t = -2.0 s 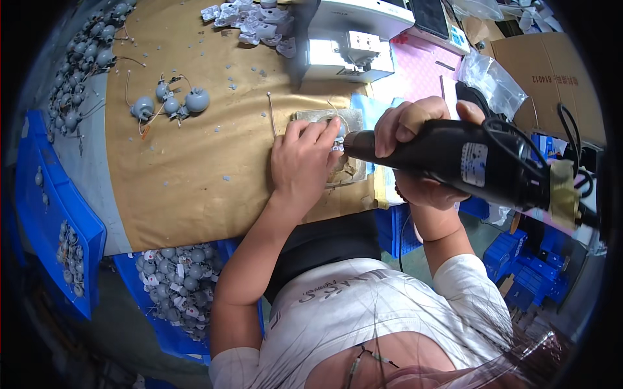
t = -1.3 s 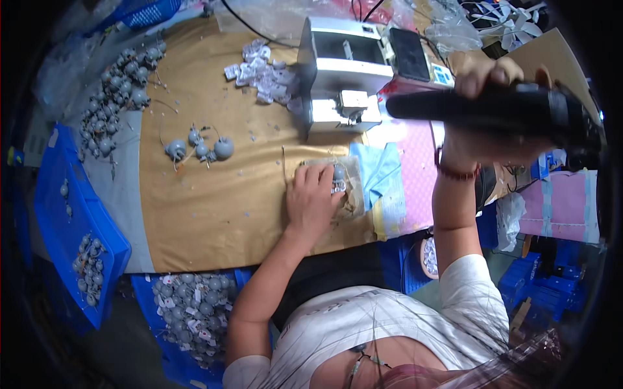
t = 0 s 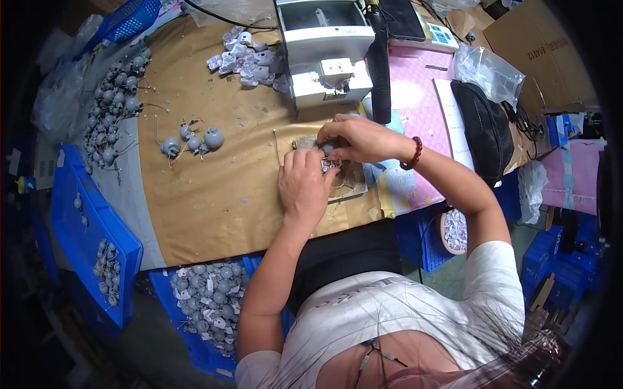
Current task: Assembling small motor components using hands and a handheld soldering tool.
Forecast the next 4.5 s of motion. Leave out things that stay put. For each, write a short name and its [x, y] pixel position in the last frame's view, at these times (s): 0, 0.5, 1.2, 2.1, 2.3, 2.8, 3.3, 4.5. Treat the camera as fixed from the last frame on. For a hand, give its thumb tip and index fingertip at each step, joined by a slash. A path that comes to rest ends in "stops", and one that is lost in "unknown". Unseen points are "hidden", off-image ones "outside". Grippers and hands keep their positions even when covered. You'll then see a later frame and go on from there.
gray ball-shaped wired assembly: [328, 151] [326, 150] [357, 153] [359, 149] [359, 148] [357, 148] hidden [356, 155]
left hand: [333, 172]/[320, 156] [335, 171]/[322, 157] [334, 170]/[324, 154] [328, 175]/[330, 162] [328, 175]/[331, 160] [328, 179]/[330, 169] [326, 174]/[323, 164] [324, 182]/[327, 163]
right hand: [330, 157]/[323, 141] [327, 161]/[326, 143] [362, 164]/[352, 150] [358, 157]/[353, 143] [358, 152]/[352, 143] [348, 157]/[345, 151] [342, 172]/[333, 165] [349, 171]/[334, 154]

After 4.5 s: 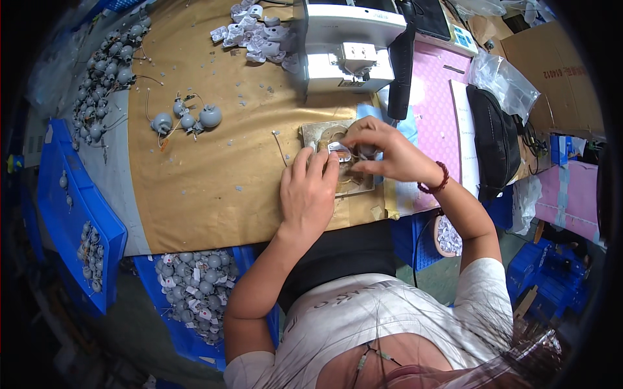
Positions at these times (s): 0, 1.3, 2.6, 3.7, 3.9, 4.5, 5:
gray ball-shaped wired assembly: [367, 150] [368, 144] hidden [345, 139] [345, 140] [341, 140] [361, 133]
right hand: [358, 166]/[344, 147] [362, 161]/[356, 142] [353, 158]/[345, 150] [347, 150]/[336, 124] [343, 151]/[335, 127] [334, 154]/[332, 133] [360, 143]/[350, 130]

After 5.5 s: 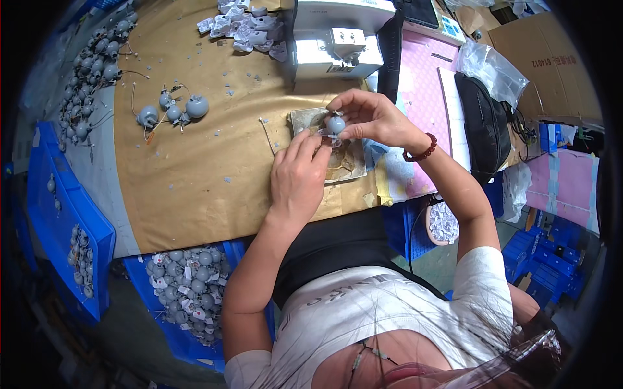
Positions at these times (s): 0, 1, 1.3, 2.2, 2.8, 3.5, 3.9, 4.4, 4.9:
gray ball-shaped wired assembly: [335, 124] [330, 126] [327, 124] [314, 125] [347, 124] [352, 141] [336, 146] [339, 143] [346, 140]
left hand: [323, 158]/[327, 148] [324, 157]/[326, 147] [320, 156]/[324, 146] [307, 156]/[310, 150] [318, 151]/[323, 139] [322, 152]/[322, 143] [323, 147]/[328, 138] [319, 146]/[323, 136] [315, 144]/[313, 135]
right hand: [342, 137]/[327, 111] [329, 141]/[325, 115] [328, 137]/[321, 112] [321, 140]/[315, 111] [355, 136]/[347, 117] [353, 152]/[346, 133] [338, 156]/[334, 136] [335, 154]/[330, 135] [351, 149]/[345, 129]

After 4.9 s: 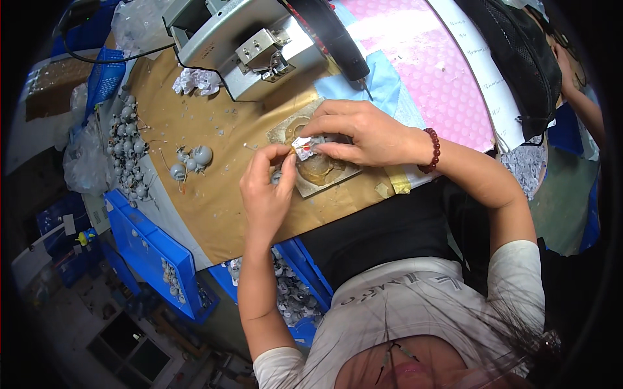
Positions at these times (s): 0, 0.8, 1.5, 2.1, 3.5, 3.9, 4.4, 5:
gray ball-shaped wired assembly: [319, 143] [344, 149] hidden hidden hidden hidden hidden hidden
left hand: [292, 158]/[285, 151] [305, 159]/[301, 154] [311, 154]/[303, 151] [301, 163]/[298, 155] [299, 170]/[296, 166] [304, 167]/[300, 163] [297, 161]/[295, 153] [303, 166]/[302, 154]
right hand: [321, 154]/[306, 137] [340, 162]/[323, 152] [337, 159]/[312, 147] [341, 158]/[313, 149] [331, 157]/[310, 151] [330, 154]/[312, 150] stops

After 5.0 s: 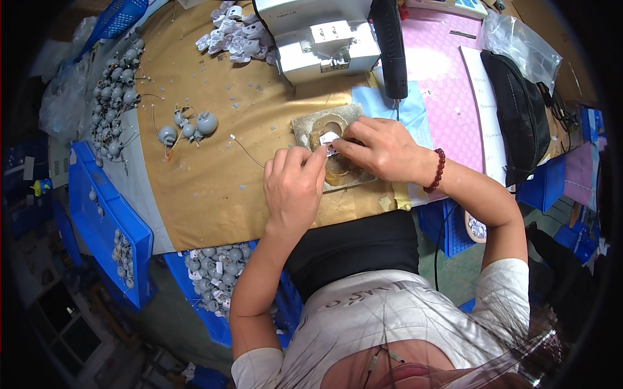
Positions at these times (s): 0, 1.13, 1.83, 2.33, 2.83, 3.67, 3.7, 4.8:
black electric screwdriver: [389, 42] [389, 42] [389, 42] [389, 42] [389, 42] [389, 42] [389, 42] outside
gray ball-shaped wired assembly: hidden [329, 143] [351, 137] [368, 133] [356, 119] [333, 130] stops
left hand: [320, 162]/[324, 150] [328, 155]/[322, 143] [326, 161]/[321, 146] [328, 169]/[334, 147] [328, 166]/[334, 149] [329, 164]/[333, 152] [329, 164]/[332, 151] [334, 153]/[330, 134]
right hand: [352, 158]/[339, 145] [343, 154]/[339, 142] [346, 165]/[347, 156] [369, 147]/[349, 130] [355, 136]/[342, 112] [343, 141]/[333, 113] [343, 140]/[331, 111] outside

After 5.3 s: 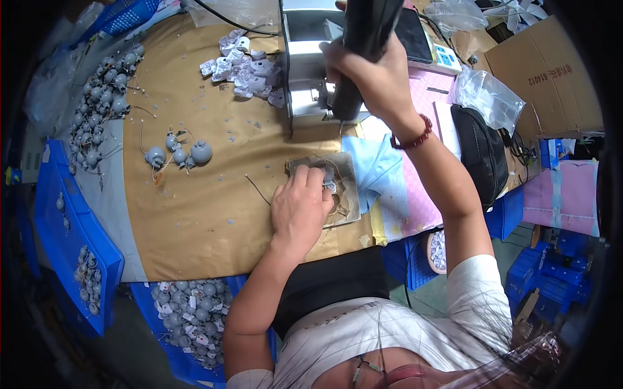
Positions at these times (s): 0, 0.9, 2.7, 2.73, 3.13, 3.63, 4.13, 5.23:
black electric screwdriver: [364, 41] [427, 162] [382, 76] stops
gray ball-shaped wired assembly: [327, 176] [325, 176] [326, 176] [327, 175] [201, 303] hidden hidden hidden
second white plastic housing: hidden hidden hidden hidden hidden hidden [255, 107] [324, 186]
left hand: [326, 192]/[321, 176] [323, 193]/[320, 177] [321, 193]/[316, 173] [321, 193]/[315, 173] [203, 308]/[194, 289] [257, 136]/[258, 110] [253, 128]/[257, 117] [324, 198]/[322, 168]
right hand: [319, 61]/[334, 40] [327, 188]/[336, 143] [327, 143]/[321, 141] [325, 144]/[319, 142] [403, 101]/[400, 99] [390, 80]/[385, 68] [386, 100]/[381, 86] [340, 188]/[341, 180]

